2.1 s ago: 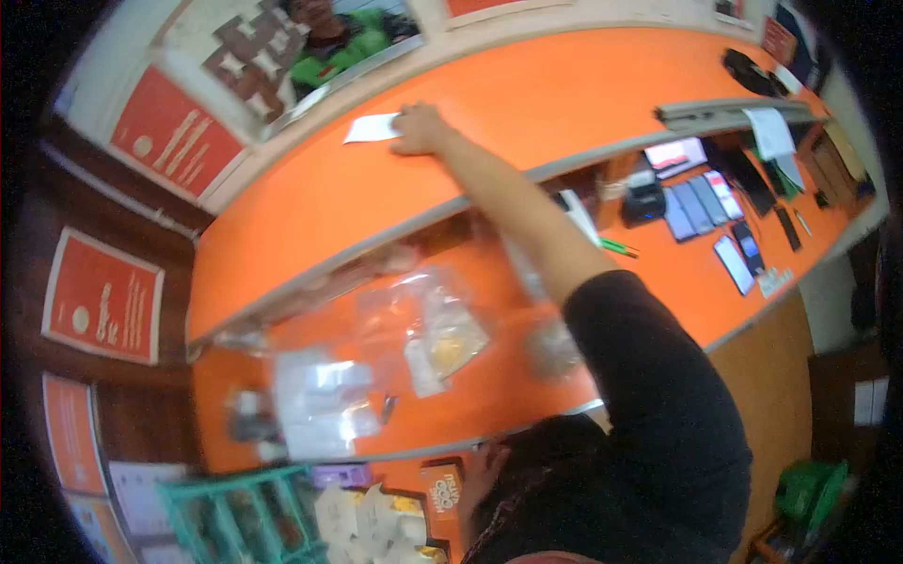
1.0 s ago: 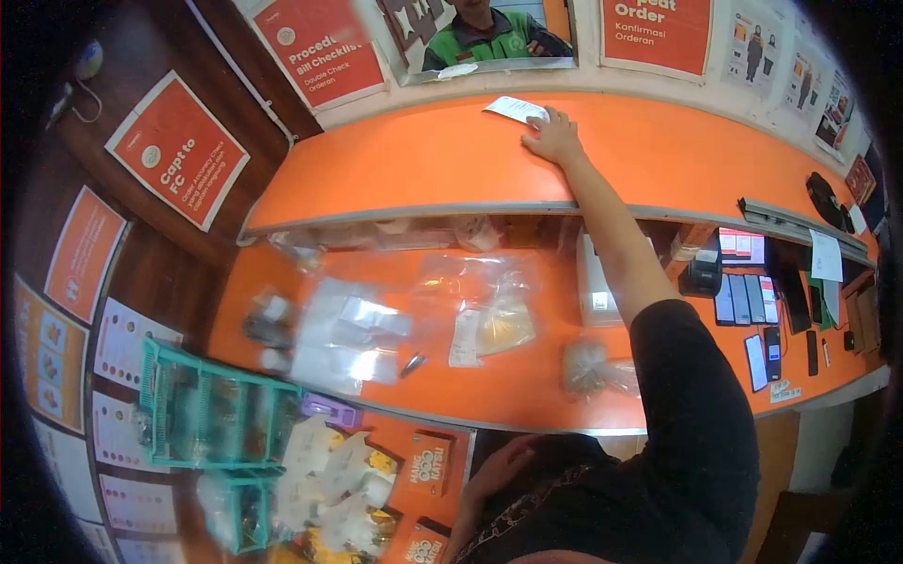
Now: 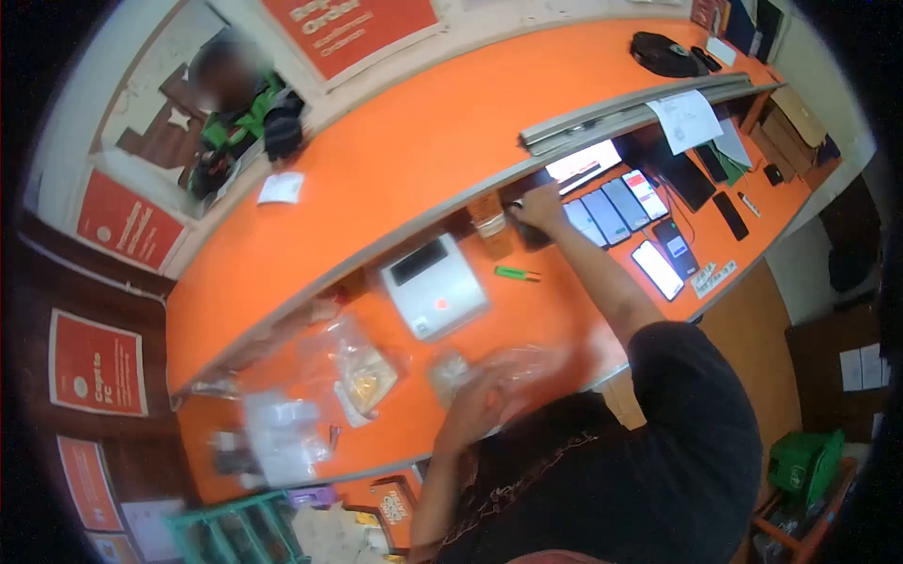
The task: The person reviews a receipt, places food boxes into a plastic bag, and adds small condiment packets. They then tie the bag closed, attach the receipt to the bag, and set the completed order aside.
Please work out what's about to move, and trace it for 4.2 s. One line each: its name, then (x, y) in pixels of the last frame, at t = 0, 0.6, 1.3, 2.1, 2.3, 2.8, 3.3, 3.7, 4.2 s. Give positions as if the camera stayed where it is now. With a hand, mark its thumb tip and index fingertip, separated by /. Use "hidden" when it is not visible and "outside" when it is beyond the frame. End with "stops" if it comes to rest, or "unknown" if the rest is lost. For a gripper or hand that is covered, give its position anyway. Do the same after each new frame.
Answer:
long printed order receipt: hidden (561, 217) (519, 314) (333, 451) (330, 472) (354, 515) outside outside outside
left hand: (512, 390)/(511, 364) (536, 261)/(530, 227) (521, 326)/(519, 320) (365, 473)/(372, 462) (364, 492)/(371, 481) (393, 527)/(392, 513) outside/(418, 560) outside outside
right hand: (517, 216)/(533, 207) (588, 234)/(602, 213) (533, 292)/(527, 262) (292, 433)/(283, 433) (290, 457)/(279, 458) (313, 512)/(303, 513) outside outside outside

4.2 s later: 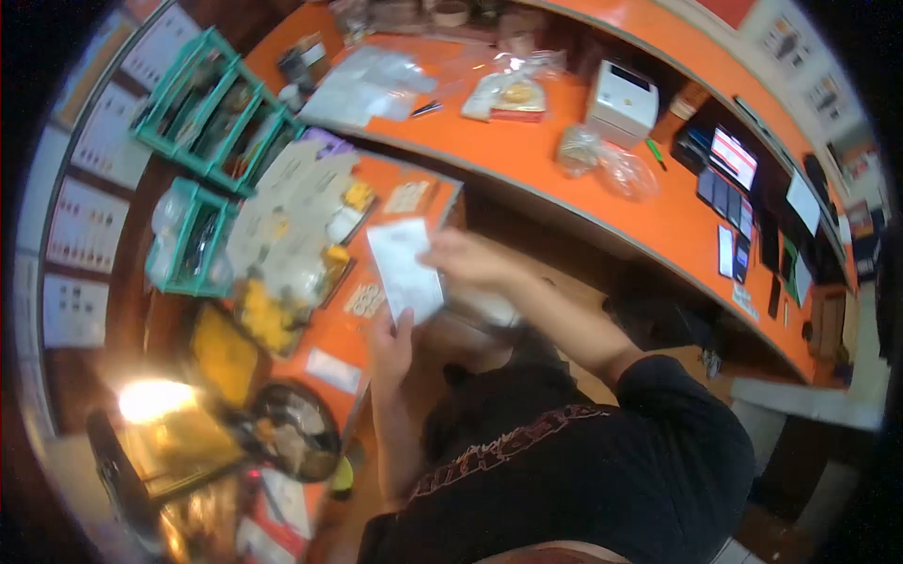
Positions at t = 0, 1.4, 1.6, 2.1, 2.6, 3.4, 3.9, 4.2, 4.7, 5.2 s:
long printed order receipt: (405, 269) (578, 120) (586, 102) (579, 95) (581, 96) (581, 162) (588, 166) (589, 172) (590, 175) (597, 173)
small clear plastic bag of food: (593, 155) (608, 158) (606, 158) (602, 158) (604, 164) (614, 174) (617, 173) (618, 173) (621, 174) (626, 168)
small metal stapler: (426, 109) (426, 109) (426, 109) (426, 109) (426, 109) (426, 109) (426, 109) (431, 108) (583, 154) (593, 164)
left hand: (410, 309)/(412, 296) (573, 104)/(569, 105) (579, 81)/(574, 83) (571, 73)/(566, 76) (573, 75)/(568, 78) (578, 141)/(577, 143) (557, 122)/(554, 120) (446, 107)/(433, 100) (586, 148)/(588, 133) (593, 155)/(594, 147)
right hand: (421, 263)/(409, 261) (604, 158)/(607, 152) (610, 150)/(611, 147) (606, 148)/(605, 141) (604, 148)/(608, 145) (603, 150)/(603, 152) (605, 152)/(605, 153) (604, 156)/(604, 156) (604, 155)/(605, 156) (608, 150)/(611, 152)

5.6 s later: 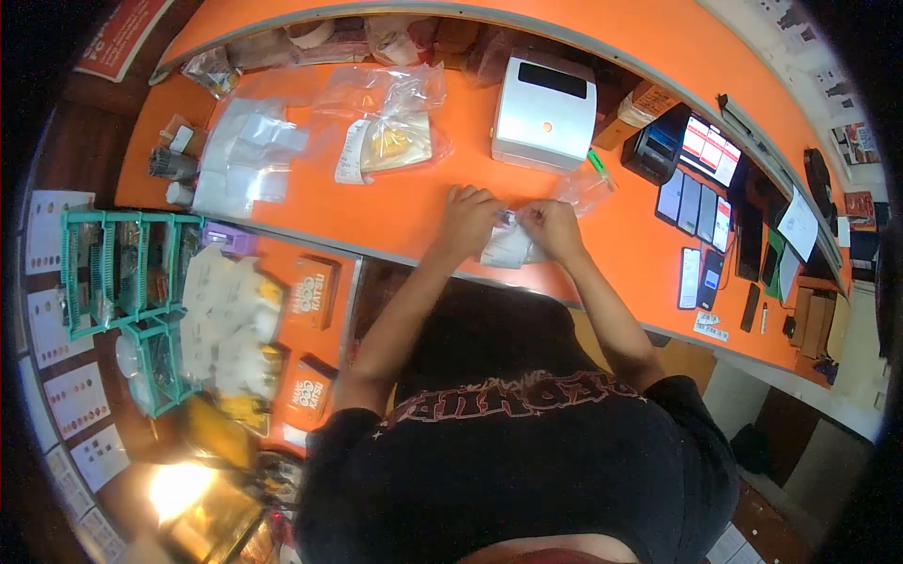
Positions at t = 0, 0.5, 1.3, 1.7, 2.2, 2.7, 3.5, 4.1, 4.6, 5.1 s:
short white paper receipt: hidden hidden outside outside (324, 390) outside outside hidden hidden hidden
small metal stapler: (505, 217) (512, 219) (442, 207) stops
orange Mang Katsu food box: (309, 389) (309, 389) (309, 389) (309, 389) (309, 389) (309, 389) (309, 389) (309, 389) (303, 389) (304, 288)
left hand: (499, 222)/(501, 209) (503, 220)/(507, 211) (432, 218)/(425, 197) (408, 337)/(387, 321) (365, 388)/(333, 385) outside outside outside (267, 448)/(253, 447) (289, 369)/(284, 369)
right hand: (523, 219)/(524, 214) (528, 218)/(532, 211) (489, 46)/(491, 43) outside (357, 305)/(341, 307) (353, 410)/(352, 406) (411, 384)/(419, 379) (389, 394)/(390, 386) (314, 397)/(283, 403) (314, 307)/(278, 309)

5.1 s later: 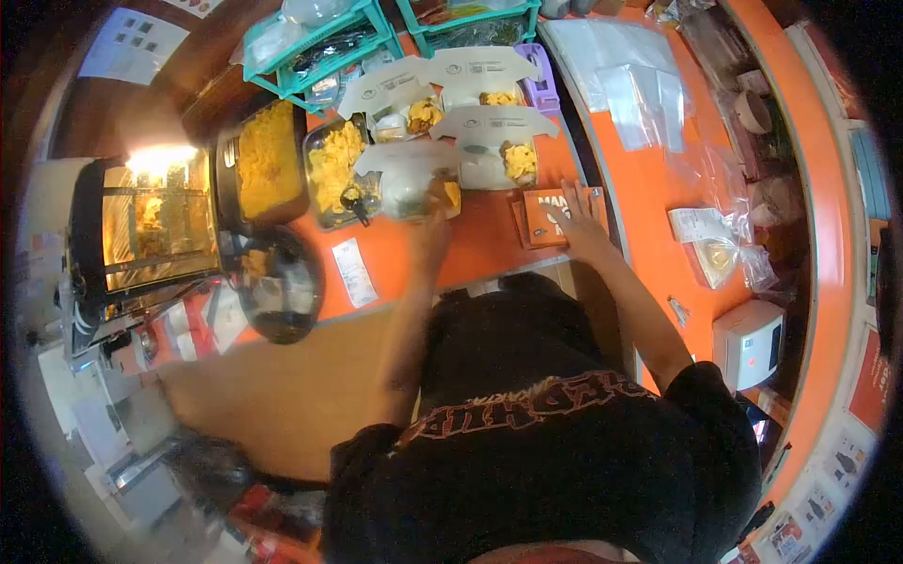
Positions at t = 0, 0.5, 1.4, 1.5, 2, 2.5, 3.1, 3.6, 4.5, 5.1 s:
orange Mang Katsu food box: (419, 190) (423, 216) (420, 243) (421, 244) (431, 242) (426, 243) (416, 238) (423, 246) stops
orange Mang Katsu food box: (498, 158) (498, 158) (498, 158) (498, 158) (498, 158) (498, 158) (498, 158) (498, 158) (448, 171) (455, 176)
left hand: (442, 224)/(437, 217) (406, 244)/(399, 230) (383, 259)/(375, 235) (389, 265)/(378, 235) (400, 257)/(400, 244) (406, 248)/(384, 233) (410, 260)/(413, 239) (421, 219)/(415, 213) (392, 163)/(382, 154) (416, 195)/(407, 170)
right hand: (565, 245)/(545, 205) (469, 195)/(471, 173) (464, 231)/(459, 223) (462, 235)/(456, 229) (458, 226)/(459, 227) (438, 234)/(457, 198) (454, 249)/(416, 235) (439, 231)/(430, 205) (486, 143)/(498, 142) (485, 149)/(481, 156)

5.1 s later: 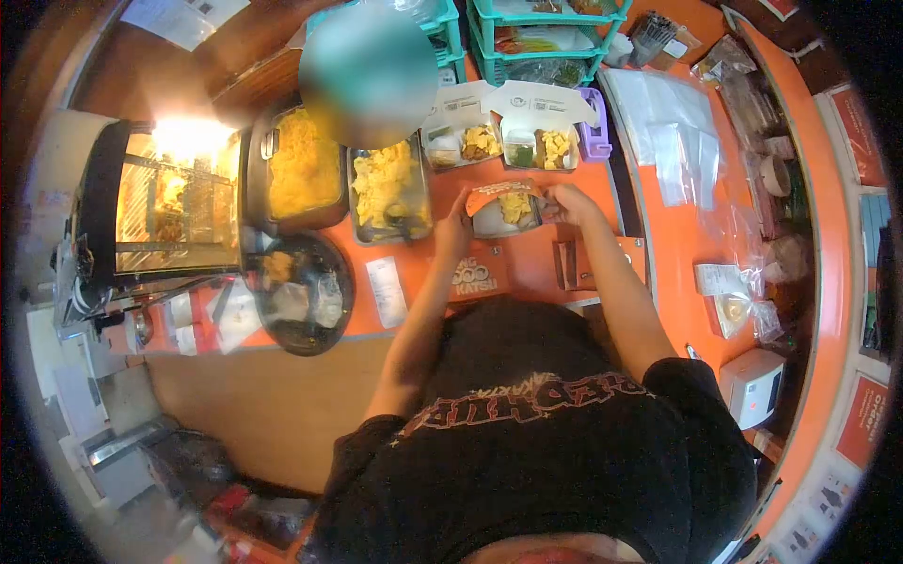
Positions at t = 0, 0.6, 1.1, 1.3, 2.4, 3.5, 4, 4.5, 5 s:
orange Mang Katsu food box: (473, 275) (473, 275) (473, 275) (473, 275) (473, 275) (473, 275) (473, 275) (472, 295) (498, 255)
orange Mang Katsu food box: (505, 209) (507, 209) (504, 215) (503, 218) (498, 210) (496, 201) (489, 213) (469, 274) (497, 234)
left hand: (468, 224)/(461, 196) (473, 210)/(472, 211) (472, 211)/(465, 205) (474, 214)/(464, 206) (479, 221)/(465, 188) (464, 228)/(482, 206) (472, 235)/(468, 196) (443, 281)/(426, 264) (472, 233)/(467, 240)
right hand: (540, 187)/(533, 193) (533, 187)/(541, 202) (533, 199)/(535, 204) (534, 201)/(535, 204) (516, 216)/(512, 173) (527, 232)/(495, 199) (523, 237)/(486, 203) (492, 259)/(493, 240) (597, 261)/(626, 236)

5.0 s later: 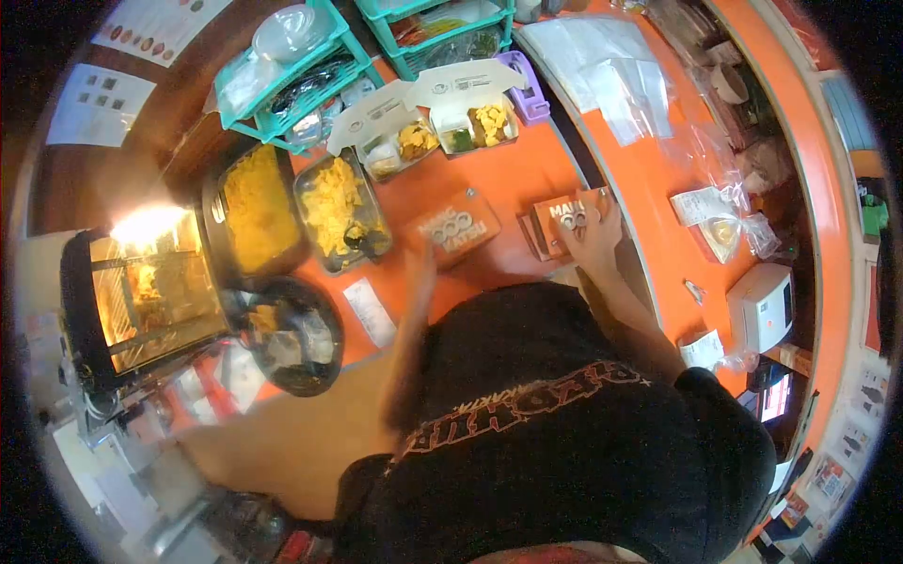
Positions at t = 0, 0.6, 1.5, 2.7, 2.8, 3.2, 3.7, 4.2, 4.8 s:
orange Mang Katsu food box: (574, 219) (578, 217) (581, 201) stops
orange Mang Katsu food box: (543, 234) (545, 230) (550, 216) stops
orange Mang Katsu food box: (463, 247) (525, 177) (525, 170) stops
orange Mang Katsu food box: (454, 227) (549, 167) (556, 152) stops
orange Mang Katsu food box: (394, 140) (394, 140) (423, 210) (442, 256) stops
left hand: (428, 234)/(429, 242) (528, 173)/(525, 171) (442, 247)/(442, 246) (408, 284)/(399, 277) (410, 283)/(403, 277) (411, 280)/(402, 262) (412, 269)/(412, 268) (429, 281)/(433, 280) (420, 274)/(405, 265)
right hand: (561, 225)/(583, 191) (535, 256)/(542, 216) (507, 241)/(506, 222) (490, 238)/(481, 226) (491, 240)/(482, 230) (481, 228)/(474, 232) (467, 223)/(473, 234) (470, 232)/(478, 237) (470, 233)/(480, 236)

